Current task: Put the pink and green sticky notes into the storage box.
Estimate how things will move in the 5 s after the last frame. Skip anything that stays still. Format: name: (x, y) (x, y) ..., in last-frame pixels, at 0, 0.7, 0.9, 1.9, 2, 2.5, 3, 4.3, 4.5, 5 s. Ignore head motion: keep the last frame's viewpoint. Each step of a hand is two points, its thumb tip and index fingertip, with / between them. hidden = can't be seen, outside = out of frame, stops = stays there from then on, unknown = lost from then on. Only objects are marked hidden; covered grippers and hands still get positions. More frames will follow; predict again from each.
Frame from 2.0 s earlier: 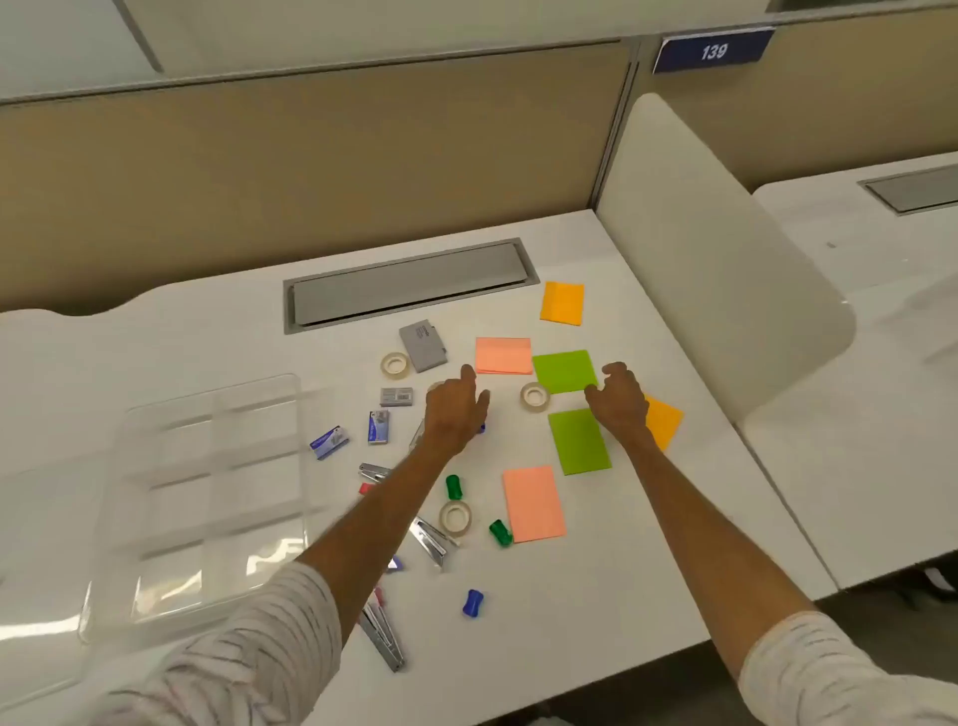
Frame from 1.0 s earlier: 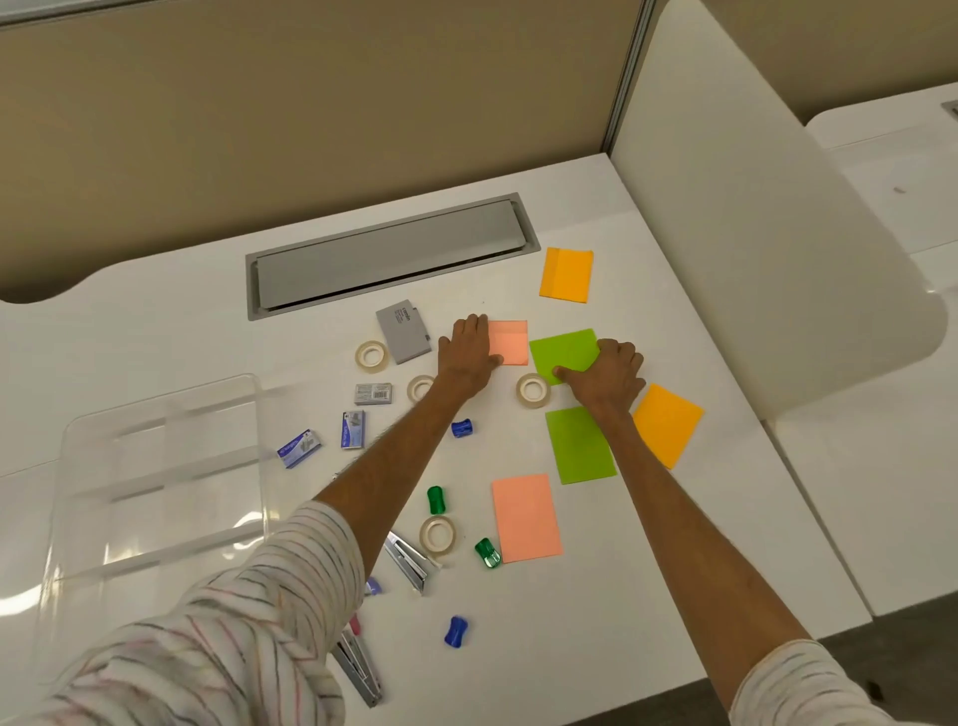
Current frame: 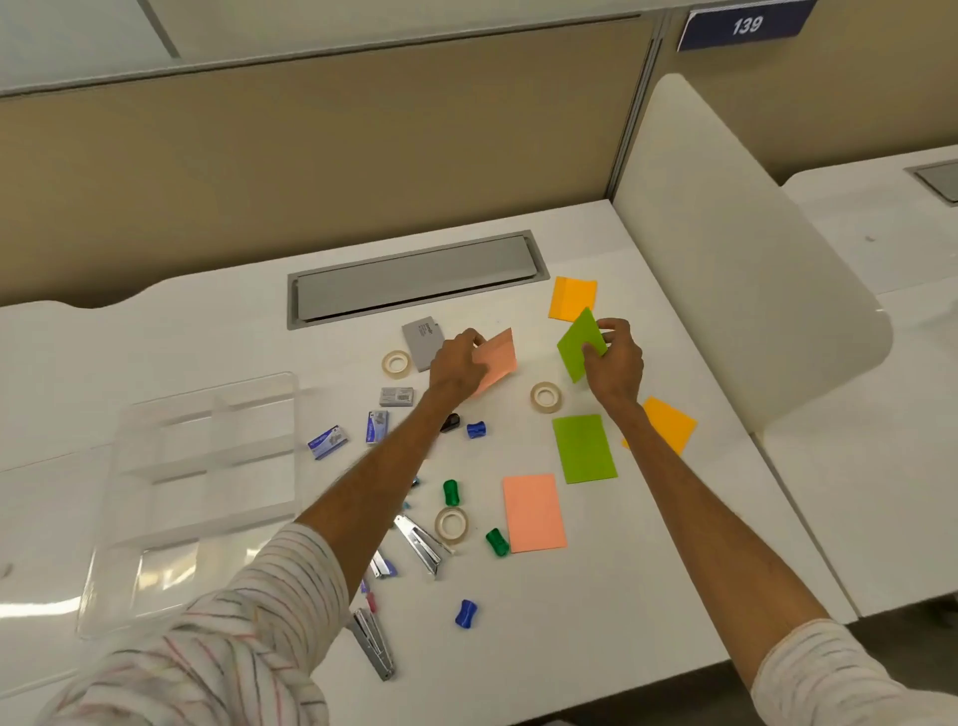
pink sticky note pad: (493, 361) (303, 371) (203, 390) (25, 427) (47, 420) (134, 419) (169, 434) (185, 442) stops
green sticky note pad: (581, 344) (397, 346) (315, 367) (142, 441) (141, 444) (151, 456) stops
left hand: (482, 365)/(479, 347) (271, 378)/(283, 366) (165, 407)/(184, 391) (5, 430)/outside (21, 424)/(3, 406) (102, 420)/(94, 402) (132, 448)/(134, 414) (465, 461)/(462, 436) (520, 497)/(504, 456) (544, 546)/(528, 474)
right hand: (588, 346)/(600, 328) (421, 331)/(419, 325) (342, 347)/(345, 341) (175, 436)/(180, 427) (175, 434)/(183, 423) (168, 403)/(178, 403) (196, 423)/(200, 435) (535, 441)/(547, 433) (570, 457)/(594, 445) (572, 473)/(619, 462)

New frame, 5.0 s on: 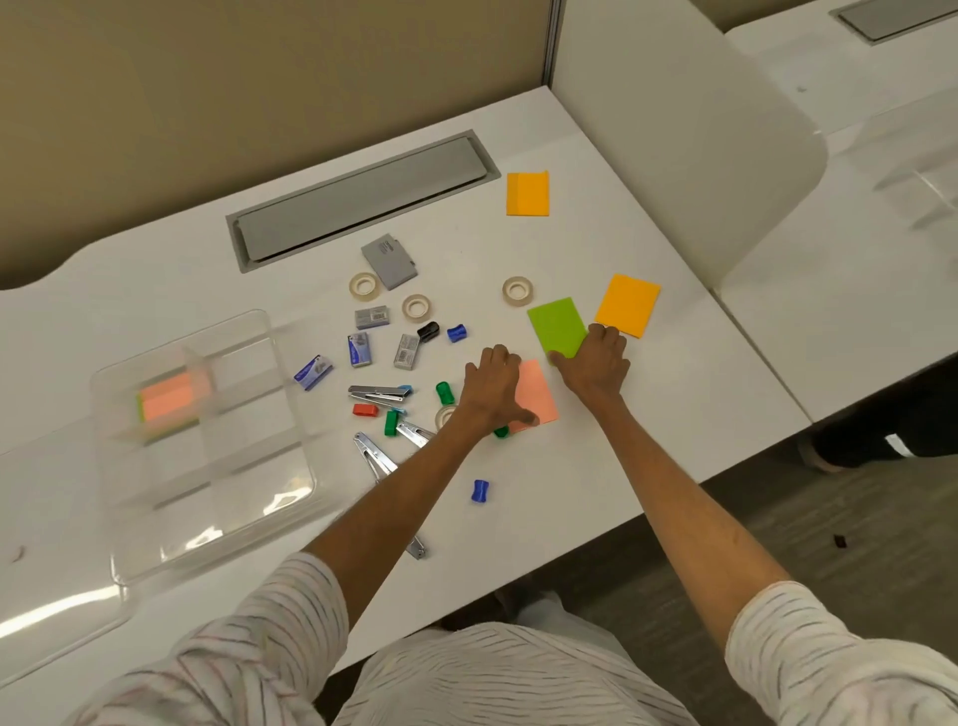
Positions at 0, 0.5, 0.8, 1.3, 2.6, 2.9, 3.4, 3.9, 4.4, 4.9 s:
pink sticky note pad: (530, 395) (531, 393) (516, 365) (346, 290) (15, 394) (43, 384) (127, 370) (170, 396) stops
green sticky note pad: (558, 329) (564, 332) (557, 315) (427, 265) (161, 389) (163, 391) (168, 377) stops
left hand: (539, 421)/(513, 363) (535, 416)/(515, 358) (508, 358)/(501, 342) (326, 296)/(317, 289) outside outside (77, 397)/(81, 391) (111, 406)/(93, 402) (235, 369)/(236, 363) (417, 333)/(416, 331)
right hand: (554, 353)/(596, 335) (553, 359)/(589, 343) (567, 326)/(575, 321) (429, 277)/(442, 266) (166, 366)/(155, 359) (172, 363)/(166, 349) (141, 371)/(146, 364) (180, 371)/(180, 369) (304, 339)/(300, 339) (499, 309)/(502, 309)

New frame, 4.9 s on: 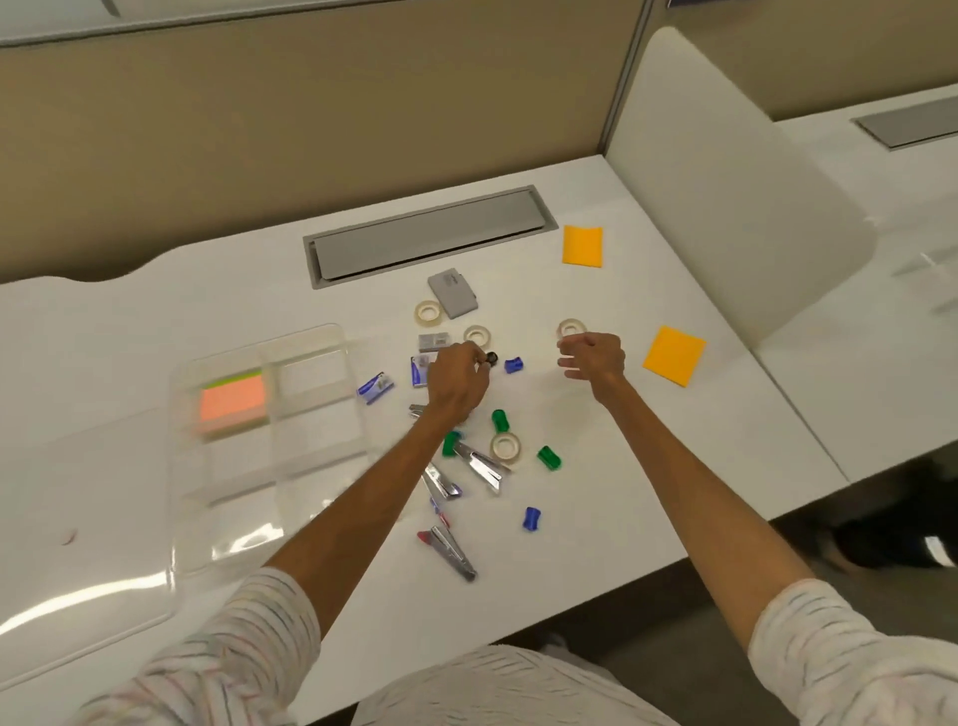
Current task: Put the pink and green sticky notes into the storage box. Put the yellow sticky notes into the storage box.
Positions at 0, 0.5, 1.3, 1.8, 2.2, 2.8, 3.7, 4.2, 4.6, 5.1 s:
yellow-orange sticky note pad: (675, 356) (663, 359) (656, 363) (637, 358) (628, 349) (590, 322) (293, 327) (200, 385) (200, 407) (200, 407)
yellow-orange sticky note pad: (582, 247) (582, 247) (582, 247) (582, 244) (593, 252) (546, 271) (179, 343) (103, 395) (142, 382) (210, 370)
left hand: (484, 361)/(481, 358) (613, 354)/(598, 346) (589, 267)/(576, 265) (597, 260)/(554, 247) (574, 273)/(569, 257) (526, 266)/(528, 270) (123, 349)/(136, 356) (34, 409)/(44, 411) (81, 391)/(92, 393) (158, 383)/(155, 378)
right hand: (562, 346)/(563, 347) (671, 352)/(687, 334) (652, 359)/(674, 325) (631, 350)/(652, 321) (620, 343)/(644, 315) (602, 302)/(598, 293) (313, 314)/(323, 305) (222, 368)/(235, 361) (223, 368)/(228, 375) (227, 363)/(237, 362)

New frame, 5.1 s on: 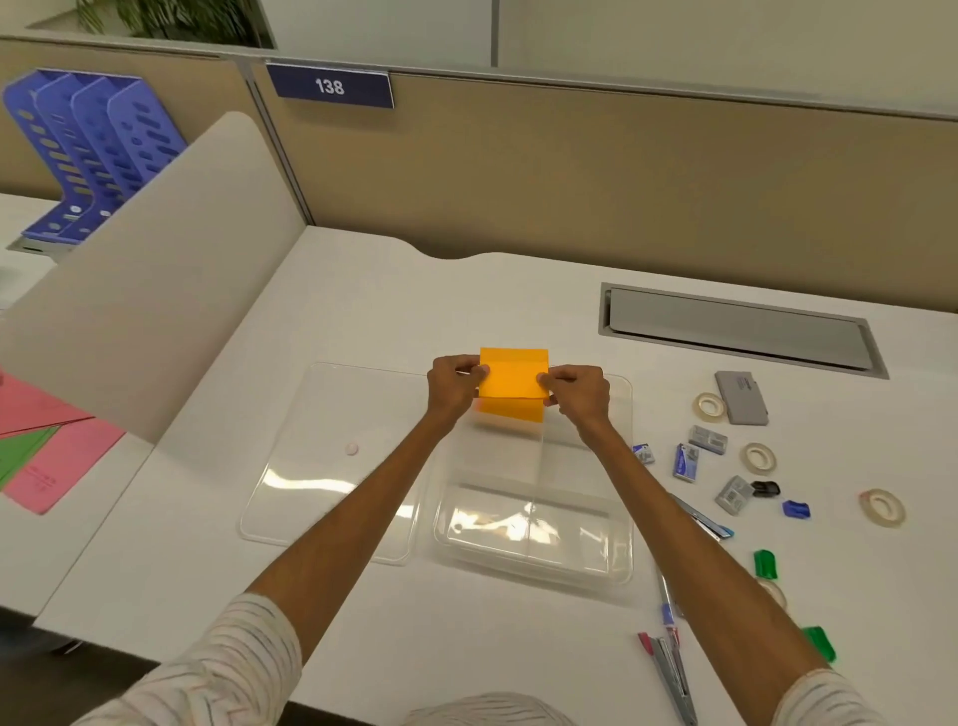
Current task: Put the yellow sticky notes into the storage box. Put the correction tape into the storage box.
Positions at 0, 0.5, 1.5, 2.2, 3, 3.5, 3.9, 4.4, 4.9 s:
yellow-orange sticky note pad: (513, 373) (513, 397) (501, 401) stops
small blue and white box: (642, 454) (642, 454) (642, 454) (642, 454) (642, 454) (642, 454) (642, 454) (646, 457) (663, 444)
left hand: (483, 368)/(475, 360) (482, 392)/(478, 363) (606, 458)/(622, 456) (689, 526)/(703, 504) (686, 543)/(679, 487) (675, 493)/(684, 455) (658, 453)/(657, 425) (646, 459)/(632, 445) (674, 446)/(653, 430)
right hand: (542, 377)/(544, 378) (538, 400)/(550, 391) (694, 479)/(690, 465) (766, 547)/(771, 527) (762, 526)/(759, 500) (742, 498)/(741, 471) (718, 481)/(718, 454) (700, 474)/(707, 451) (689, 469)/(701, 442)

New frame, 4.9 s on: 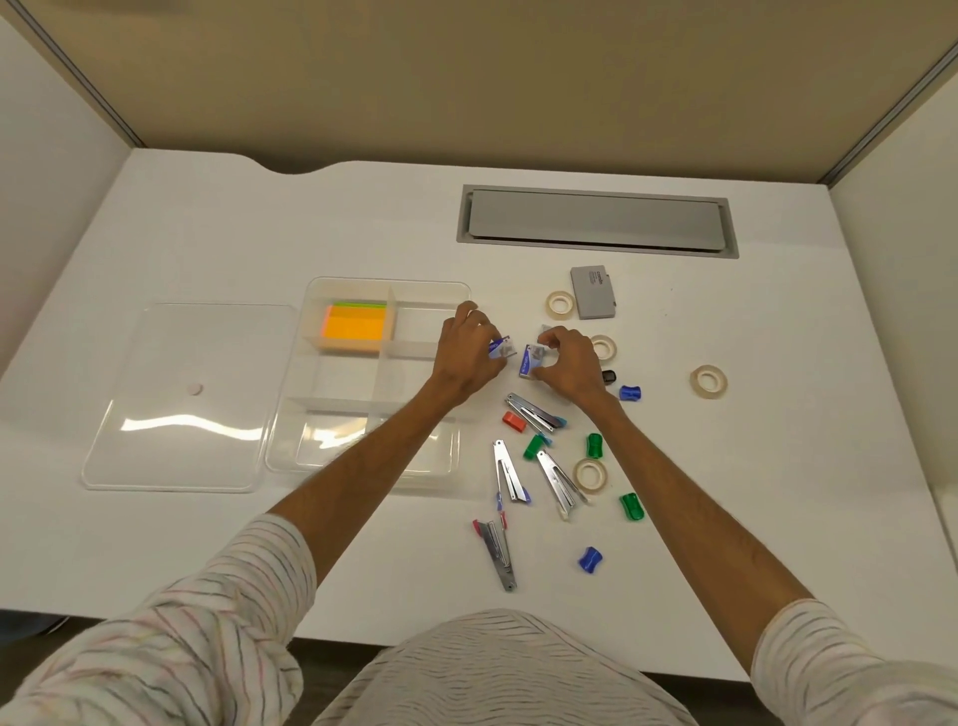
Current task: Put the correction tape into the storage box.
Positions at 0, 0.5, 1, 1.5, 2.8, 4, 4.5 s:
small blue and white box: (501, 347) (502, 333) (449, 319) (415, 305) (428, 315) stops
small blue and white box: (533, 361) (533, 357) (528, 363) (501, 320) (446, 327) stops
left hand: (508, 348)/(493, 335) (508, 337)/(495, 324) (454, 321)/(444, 312) (411, 310)/(406, 294) (396, 314)/(404, 294) (556, 405)/(575, 359) (561, 402)/(574, 364)
right hand: (528, 368)/(543, 341) (518, 372)/(534, 336) (517, 377)/(533, 350) (484, 319)/(514, 312) (443, 323)/(464, 294) (626, 392)/(625, 357) (614, 386)/(614, 354)

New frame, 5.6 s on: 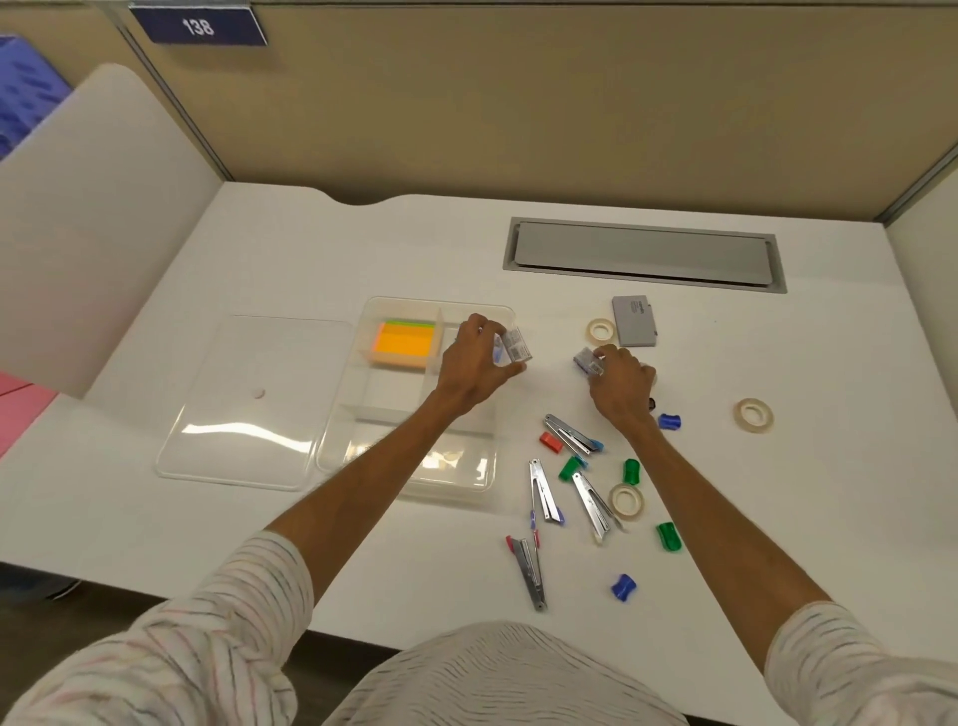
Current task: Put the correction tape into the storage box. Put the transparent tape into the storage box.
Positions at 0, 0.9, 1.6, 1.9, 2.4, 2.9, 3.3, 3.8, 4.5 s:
small grey box: (515, 347) (409, 334) (449, 333) (452, 339) (458, 349) stops
small grey box: (588, 362) (470, 329) (475, 351) stops
roll of transparent tape: (600, 331) (600, 331) (600, 331) (600, 331) (600, 331) (600, 331) (602, 334) (616, 361) (604, 358)
roll of transparent tape: (640, 377) (640, 377) (640, 377) (640, 377) (640, 376) (641, 376) (643, 372) (650, 371) (660, 379)
left hand: (525, 364)/(499, 331) (417, 352)/(394, 321) (449, 348)/(432, 305) (462, 351)/(457, 310) (538, 355)/(547, 335) (594, 357)/(593, 322) (595, 347)/(596, 322) (590, 363)/(601, 333) (605, 371)/(606, 341)
right hand: (599, 372)/(603, 353) (475, 339)/(480, 319) (503, 346)/(513, 324) (536, 351)/(542, 331) (609, 376)/(618, 355) (625, 388)/(655, 366) (629, 384)/(653, 365) (637, 384)/(661, 365) (643, 391)/(672, 371)

